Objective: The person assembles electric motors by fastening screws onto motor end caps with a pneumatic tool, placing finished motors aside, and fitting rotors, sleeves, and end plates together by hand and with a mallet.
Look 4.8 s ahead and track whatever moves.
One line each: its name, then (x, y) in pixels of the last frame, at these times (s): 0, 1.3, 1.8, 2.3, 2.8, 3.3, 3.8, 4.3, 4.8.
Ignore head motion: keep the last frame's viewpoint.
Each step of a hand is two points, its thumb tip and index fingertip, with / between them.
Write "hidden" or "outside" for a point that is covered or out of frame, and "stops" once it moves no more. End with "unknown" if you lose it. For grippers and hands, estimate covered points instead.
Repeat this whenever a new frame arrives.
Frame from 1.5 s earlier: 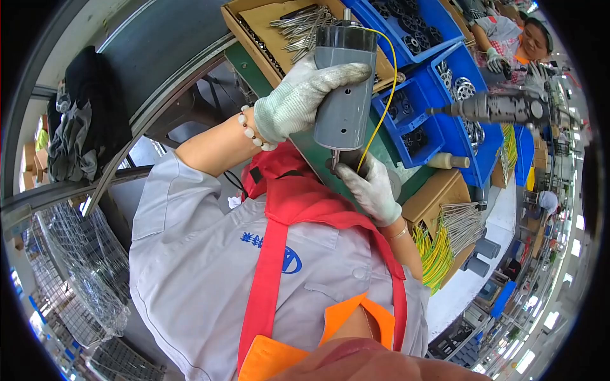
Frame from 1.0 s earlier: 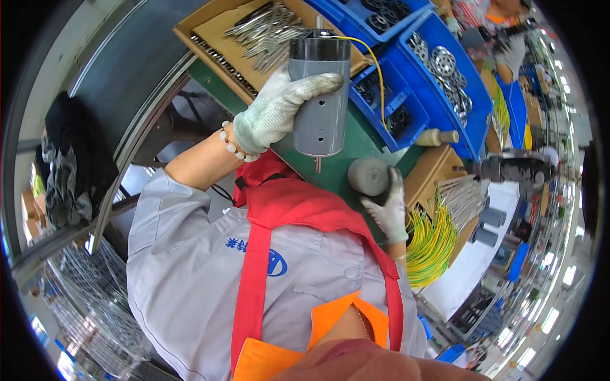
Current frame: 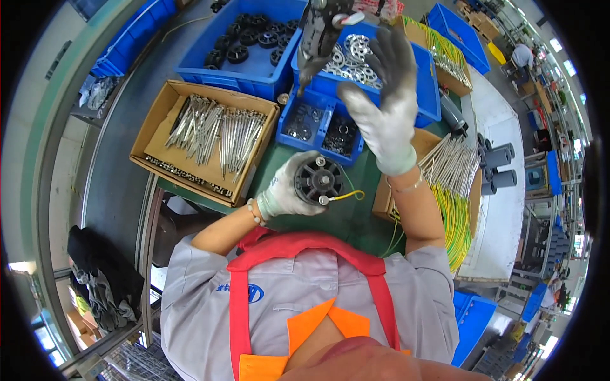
worn black pneumatic screwdriver: (322, 30) (406, 83) (401, 90) (394, 86) (385, 67) (378, 55) (379, 57) stops
left hand: (320, 205)/(315, 155) (336, 200)/(322, 140) (337, 205)/(329, 143) (330, 204)/(325, 138) (386, 103)/(375, 47) (377, 92)/(354, 66) (374, 92)/(353, 75) stops
right hand: (342, 84)/(395, 31) (350, 104)/(357, 70) (343, 90)/(359, 32) (324, 101)/(341, 47) (312, 112)/(329, 73) (312, 115)/(339, 61) (309, 112)/(338, 58) (308, 115)/(339, 61) (309, 117)/(337, 64)

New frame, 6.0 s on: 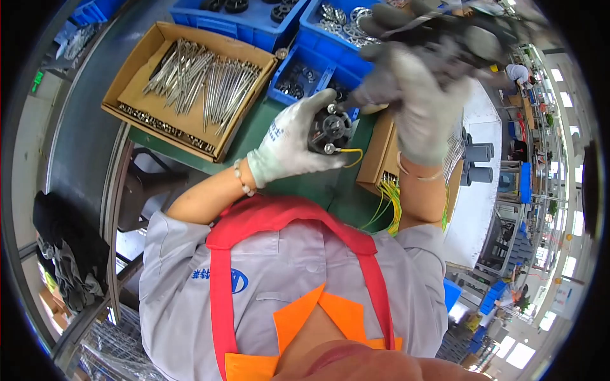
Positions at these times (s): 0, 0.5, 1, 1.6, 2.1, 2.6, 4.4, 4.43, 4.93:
gray motor with black end cap and yellow wire: (328, 131) (326, 133) (326, 135) (326, 130) (320, 97) (316, 96) (321, 104) (322, 106) (326, 130)
worn black pneumatic screwdriver: (429, 55) (427, 137) (433, 130) (460, 93) hidden hidden (403, 33) (402, 31) (407, 49)
left hand: (340, 166)/(327, 94) (344, 163)/(328, 99) (344, 167)/(328, 102) (342, 164)/(328, 98) (353, 64)/(338, 54) (343, 54)/(327, 49) (338, 113)/(317, 72) (339, 119)/(319, 75) (338, 158)/(322, 98)
right hand: (400, 52)/(406, 15) (352, 143)/(398, 59) (349, 137)/(389, 57) (449, 75)/(475, 41) (294, 128)/(317, 100) (291, 129)/(312, 100) (430, 46)/(445, 46) (433, 45)/(446, 47) (438, 54)/(436, 54)

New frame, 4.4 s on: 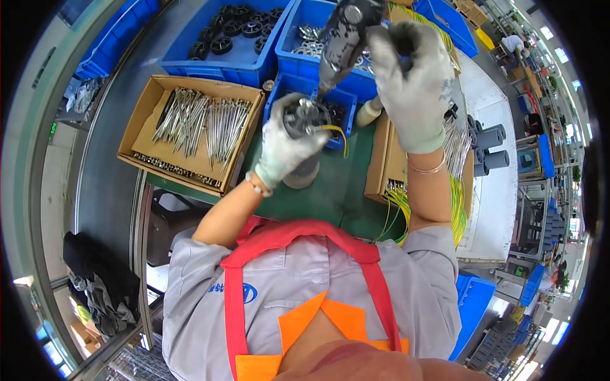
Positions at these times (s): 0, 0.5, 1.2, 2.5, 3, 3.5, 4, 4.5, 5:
gray motor with black end cap and yellow wire: (304, 127) (309, 146) (315, 150) (302, 152) (297, 155) (300, 152) (305, 155) (305, 155) (310, 150)
worn black pneumatic screwdriver: (343, 36) (358, 52) (362, 24) (361, 54) (387, 132) (385, 129) (374, 110) (368, 92) (366, 52)
left hand: (325, 135)/(298, 97) (330, 173)/(303, 119) (326, 173)/(300, 122) (337, 178)/(309, 122) (339, 177)/(311, 120) (339, 180)/(311, 123) (335, 174)/(307, 120) (331, 173)/(303, 122) (334, 183)/(303, 125)
right hand: (376, 39)/(393, 35) (389, 45)/(390, 46) (368, 32)/(381, 27) (318, 72)/(322, 31) (323, 164)/(317, 98) (318, 178)/(319, 99) (313, 160)/(318, 97) (324, 132)/(322, 64) (309, 74)/(312, 25)

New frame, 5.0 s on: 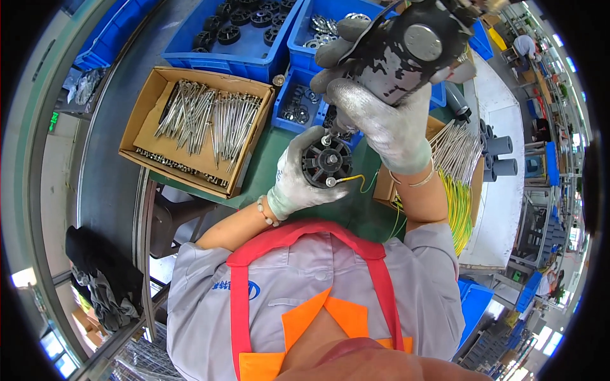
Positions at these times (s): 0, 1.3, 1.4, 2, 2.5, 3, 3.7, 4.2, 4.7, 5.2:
gray motor with black end cap and yellow wire: (325, 163) (319, 139) (313, 126) (233, 154) (97, 189) (107, 167) stops
worn black pneumatic screwdriver: (396, 62) (428, 73) (428, 73) (428, 73) (390, 62) (405, 90) (449, 69) (511, 163) stops
left hand: (346, 193)/(317, 130) (332, 141)/(326, 104) (323, 107)/(317, 86) (216, 137)/(222, 116) (86, 186)/(82, 198) (111, 171)/(96, 175) (191, 110)/(191, 96) (290, 149)/(296, 132) (294, 123)/(295, 117) (301, 100)/(299, 100)
right hand: (333, 86)/(338, 26) (399, 136)/(439, 103) (373, 162)/(388, 130) (280, 208)/(285, 184) (399, 106)/(376, 90) (434, 114)/(404, 76) (474, 64)/(456, 43) (387, 34)/(376, 33) (351, 52)/(350, 46) (343, 179)/(338, 166)

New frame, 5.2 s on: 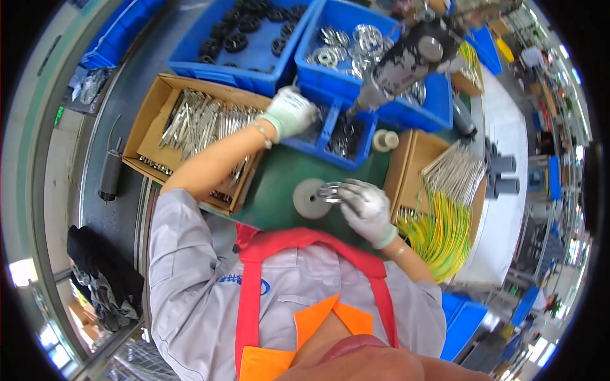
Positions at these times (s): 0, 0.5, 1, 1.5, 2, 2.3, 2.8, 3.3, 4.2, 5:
gray cylindrical support block: (312, 198) (312, 198) (312, 198) (312, 198) (326, 198) (320, 190) (337, 206) (343, 211) stops
silver round end plate: (332, 192) (329, 191) (332, 186) (332, 186) (334, 194) (320, 187) (339, 204) (349, 210) stops
rotor with copper windings: hidden hidden hidden hidden hidden hidden (447, 320) (433, 329) (444, 279) (389, 258)
left hand: (308, 118)/(306, 117) (302, 116)/(305, 111) (304, 129)/(300, 121) (306, 130)/(306, 123) (325, 211)/(344, 180) (318, 199)/(317, 159) (332, 210)/(333, 172) (322, 187)/(320, 158) (330, 203)/(329, 181) (347, 230)/(353, 196)
right hand: (346, 202)/(342, 190) (330, 214)/(330, 197) (357, 216)/(355, 200) (369, 221)/(369, 210) (392, 242)/(395, 231) (438, 268)/(445, 259) (445, 323)/(448, 318) (439, 320)/(442, 327) (431, 284)/(440, 259) (375, 255)/(384, 246)

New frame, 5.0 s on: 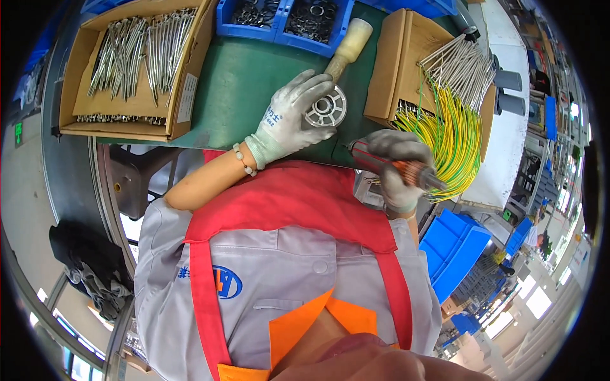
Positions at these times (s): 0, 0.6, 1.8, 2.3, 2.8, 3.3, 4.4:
silver round end plate: (325, 106) (325, 107) (296, 108) (280, 100) (297, 107) (273, 105) hidden
beige mallet-shaped tool: (349, 49) (349, 49) (409, 52) (393, 97) stops
rotor with copper windings: (396, 167) (353, 106) hidden (262, 91) (277, 101) (255, 106) (315, 90)
gray tubular motor sleeve: hidden hidden hidden hidden hidden (477, 83) (452, 210)
left hand: (328, 131)/(331, 84) (333, 128)/(323, 68) (312, 125)/(315, 103) (298, 117)/(299, 58) (339, 105)/(351, 63) (269, 114)/(274, 82) (418, 274)/(574, 171)
right hand: (372, 163)/(385, 150) (327, 103)/(336, 81) (403, 109)/(436, 35) (452, 140)/(453, 139) (445, 98)/(444, 94) (472, 84)/(474, 80) (358, 127)/(386, 49)

